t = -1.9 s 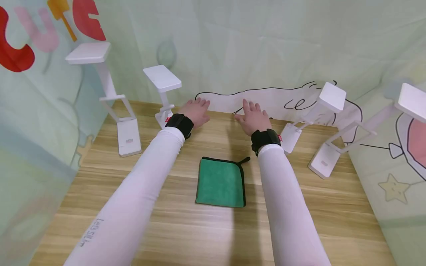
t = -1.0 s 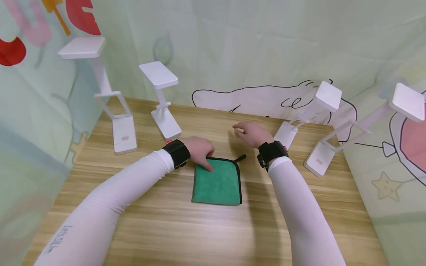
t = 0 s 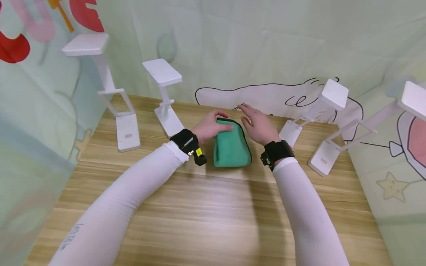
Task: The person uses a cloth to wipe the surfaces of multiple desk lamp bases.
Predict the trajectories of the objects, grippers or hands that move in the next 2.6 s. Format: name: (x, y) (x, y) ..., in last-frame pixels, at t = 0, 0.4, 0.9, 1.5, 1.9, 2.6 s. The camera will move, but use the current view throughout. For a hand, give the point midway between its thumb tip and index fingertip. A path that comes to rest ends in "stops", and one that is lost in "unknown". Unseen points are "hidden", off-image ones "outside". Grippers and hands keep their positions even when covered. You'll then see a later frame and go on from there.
green cloth with black trim: (232, 145) (232, 120) (230, 117) (233, 116) (240, 112) (239, 121)
left hand: (236, 122) (224, 101) (222, 102) (208, 106) (182, 119) (169, 109)
right hand: (244, 113) (250, 121) (241, 118) (243, 111) (249, 104) (245, 113)

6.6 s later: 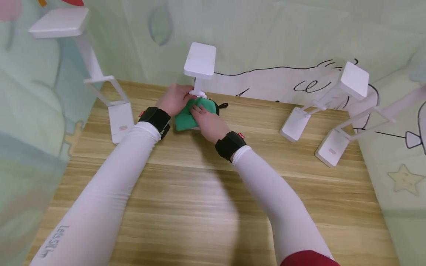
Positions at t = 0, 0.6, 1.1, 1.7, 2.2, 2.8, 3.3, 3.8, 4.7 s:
green cloth with black trim: (195, 114) (187, 120) (198, 117) (191, 111) (197, 119) (190, 112) (196, 124) (191, 112) (188, 112)
right hand: (200, 117) (189, 123) (203, 122) (190, 115) (200, 124) (190, 116) (199, 127) (194, 115) (191, 115)

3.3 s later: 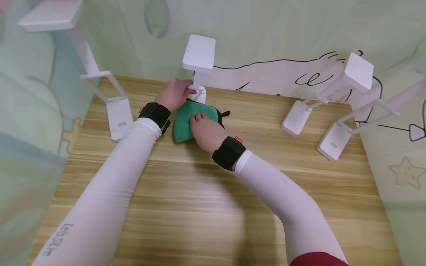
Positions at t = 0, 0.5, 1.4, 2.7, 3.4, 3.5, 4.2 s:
green cloth with black trim: (196, 120) (190, 108) (187, 108) (195, 108) (189, 108) (192, 107) (184, 114)
right hand: (198, 123) (193, 111) (190, 111) (201, 112) (194, 109) (197, 108) (190, 116)

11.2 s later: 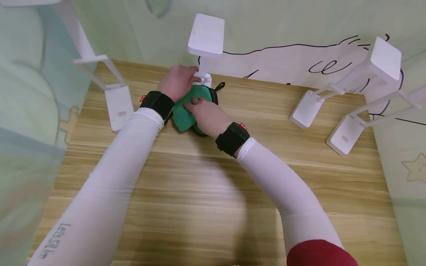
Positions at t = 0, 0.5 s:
right hand: (196, 108) (205, 100)

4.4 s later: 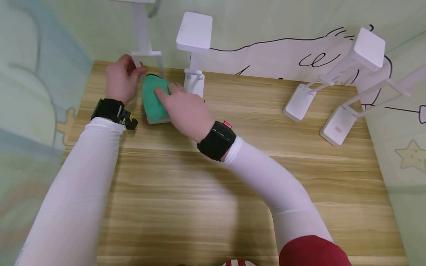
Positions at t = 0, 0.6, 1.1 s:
green cloth with black trim: (156, 98) (152, 113) (153, 102)
right hand: (169, 99) (155, 119) (153, 104)

